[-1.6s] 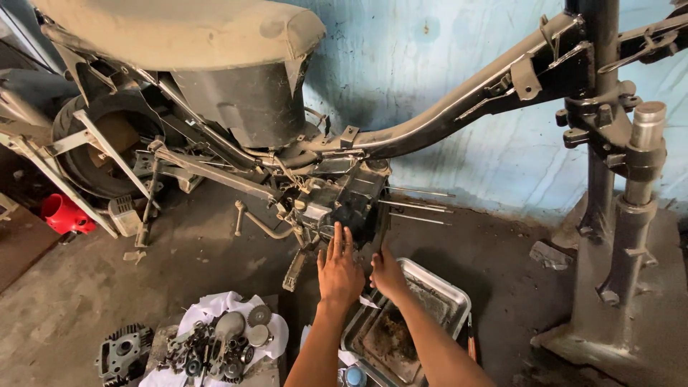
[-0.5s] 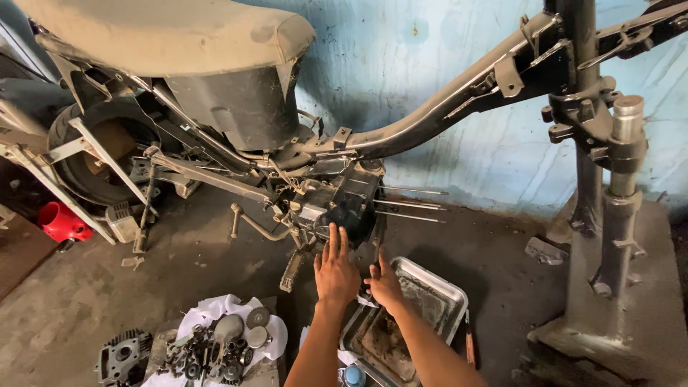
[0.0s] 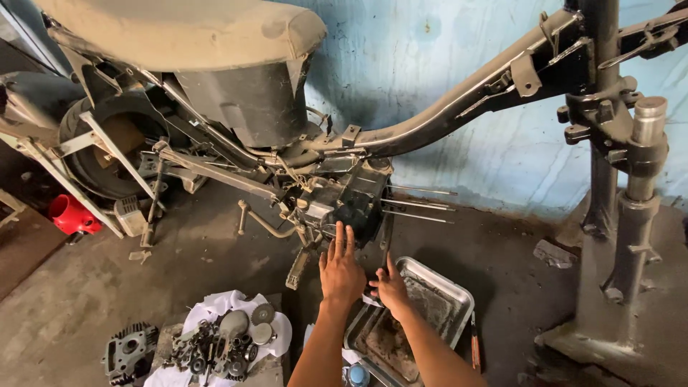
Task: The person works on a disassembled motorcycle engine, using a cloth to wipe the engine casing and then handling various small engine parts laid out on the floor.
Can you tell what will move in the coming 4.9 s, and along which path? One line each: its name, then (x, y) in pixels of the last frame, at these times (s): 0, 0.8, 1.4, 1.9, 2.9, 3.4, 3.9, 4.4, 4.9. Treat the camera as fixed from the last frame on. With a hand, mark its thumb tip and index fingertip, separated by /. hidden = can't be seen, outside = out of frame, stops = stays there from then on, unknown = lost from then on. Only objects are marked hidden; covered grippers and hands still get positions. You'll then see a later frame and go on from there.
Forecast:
right hand: (381, 268)/(391, 256) (380, 268)/(389, 249) (374, 265)/(383, 250) (375, 258)/(384, 248) (379, 260)/(389, 240) (377, 265)/(386, 245) (377, 263)/(387, 247) (384, 264)/(390, 250) (378, 267)/(385, 243)

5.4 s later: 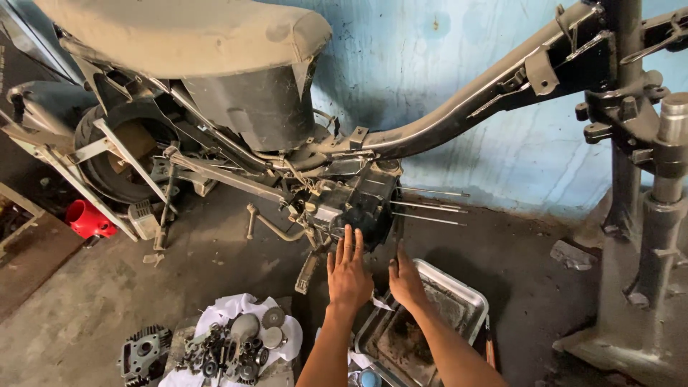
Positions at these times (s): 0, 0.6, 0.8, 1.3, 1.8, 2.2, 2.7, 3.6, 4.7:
long flat metal file: (398, 236) (400, 232) (401, 232) (402, 229) (405, 225) (400, 228) (398, 235) (398, 235) (404, 255)
right hand: (391, 262)/(398, 240) (395, 269)/(402, 241) (397, 262)/(402, 235) (399, 255)/(404, 230) (401, 248)/(406, 229) (397, 254)/(402, 229) (393, 263)/(399, 238) (393, 267)/(399, 243) (406, 292)/(413, 260)

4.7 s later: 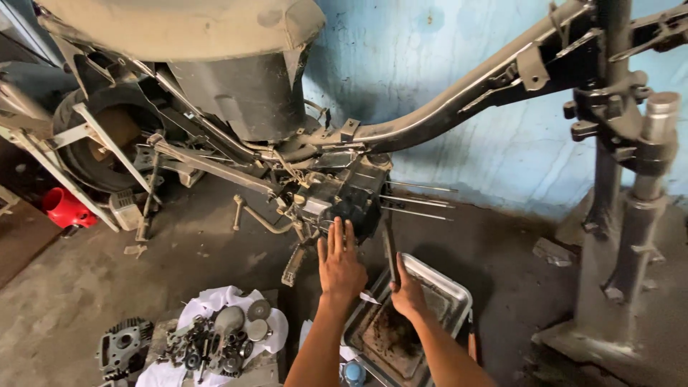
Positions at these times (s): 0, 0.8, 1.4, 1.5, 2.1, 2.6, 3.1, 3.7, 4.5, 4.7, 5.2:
long flat metal file: (390, 248) (385, 332) (378, 351) (375, 353) (379, 361) stops
white wiping cloth: (305, 333) (305, 333) (305, 333) (305, 333) (305, 333) (305, 333) (298, 333) (319, 330) (328, 333) (344, 324) (337, 315)
white cloth piece: hidden hidden hidden hidden hidden hidden hidden hidden (303, 368) outside outside
left hand: (354, 261)/(348, 222) (349, 290)/(348, 270) (313, 297)/(307, 299) (308, 304)/(301, 303) (311, 352)/(311, 346) (305, 368)/(310, 354) (305, 376)/(307, 370) (329, 308)/(326, 307) (320, 307)/(314, 320) (310, 322)/(300, 331) (357, 297)/(348, 296)
right hand: (391, 285)/(398, 254) (424, 360)/(414, 349) (407, 360)/(404, 358) (401, 351)/(397, 338) (360, 320)/(362, 314) (368, 321)/(367, 318) (375, 326)/(376, 321) (366, 313)/(370, 306) (346, 312)/(351, 309) (352, 305)/(357, 302) (353, 287)/(362, 285)

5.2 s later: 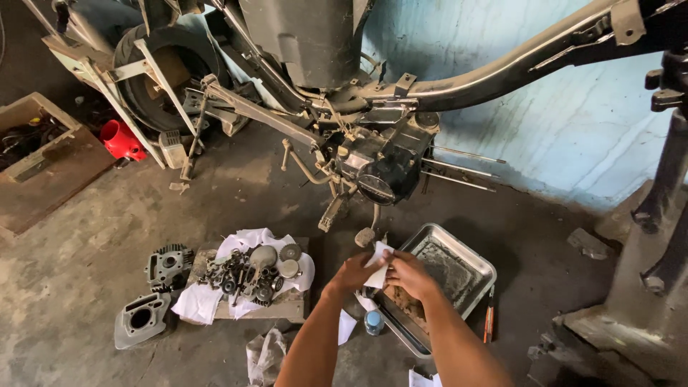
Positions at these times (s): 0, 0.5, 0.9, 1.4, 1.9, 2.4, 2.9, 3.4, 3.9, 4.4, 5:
white wiping cloth: (377, 266) (406, 253) (409, 243) (420, 241) (436, 235) (440, 230) (431, 231) (427, 217) (433, 170) (417, 145) (413, 128)
left hand: (386, 261)/(375, 261) (376, 261)/(378, 257) (400, 227)/(386, 233) (411, 232)/(399, 229) (414, 256)/(416, 235) (393, 255)/(393, 256) (391, 219)/(385, 195) (396, 209)/(387, 183) (381, 191)/(384, 175) (387, 188)/(382, 173) (383, 184)/(382, 175)
right hand: (382, 252)/(389, 252) (431, 233)/(427, 239) (417, 235)/(417, 238) (407, 235)/(410, 241) (431, 234)/(432, 242) (459, 221)/(459, 222) (456, 214)/(471, 221) (459, 213)/(468, 219) (446, 171)/(457, 168) (396, 165)/(401, 170) (384, 161)/(393, 163)

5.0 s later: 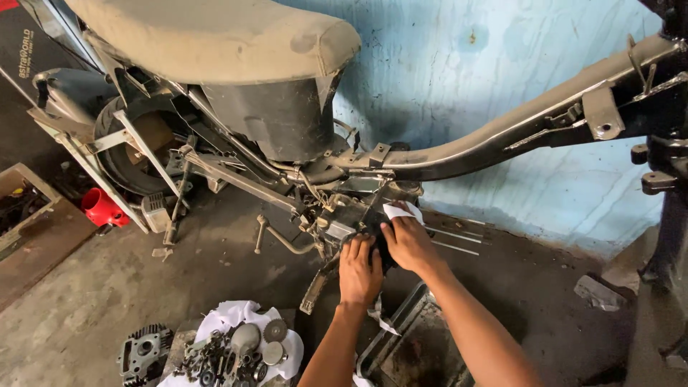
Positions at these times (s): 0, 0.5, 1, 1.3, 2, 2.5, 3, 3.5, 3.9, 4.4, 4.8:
white wiping cloth: (401, 211) (398, 205) (399, 206) (402, 200) (408, 217) (422, 201) (411, 207) (420, 209) (412, 209) stops
right hand: (377, 225)/(388, 224) (381, 210)/(390, 227) (383, 211)/(389, 229) (381, 209)/(388, 220) (412, 229)/(410, 234) (425, 209)/(424, 214) (409, 216)/(409, 217) (424, 218)/(422, 223) (409, 219)/(415, 216) (415, 218)/(425, 204) (413, 216)/(421, 218)

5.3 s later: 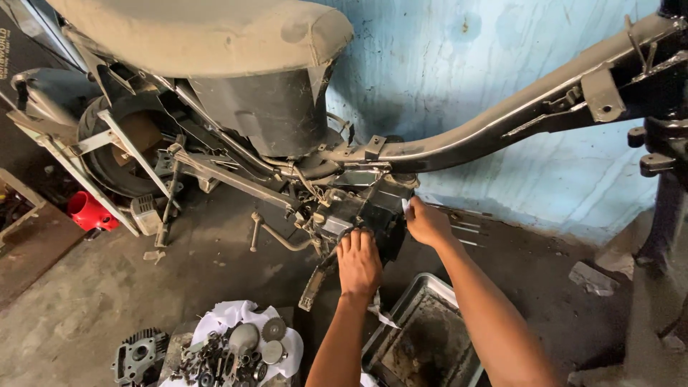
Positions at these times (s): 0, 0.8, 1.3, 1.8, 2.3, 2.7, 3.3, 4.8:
white wiping cloth: (406, 205) (414, 232) (407, 224) (410, 223) (409, 231) (411, 237) (412, 228) (412, 237)
right hand: (411, 210)/(412, 210) (414, 240)/(418, 234) (400, 237)/(394, 232) (401, 239)/(406, 227) (398, 250)/(403, 228) (399, 252)/(412, 232) (404, 245)/(408, 228) (405, 259)/(400, 240)

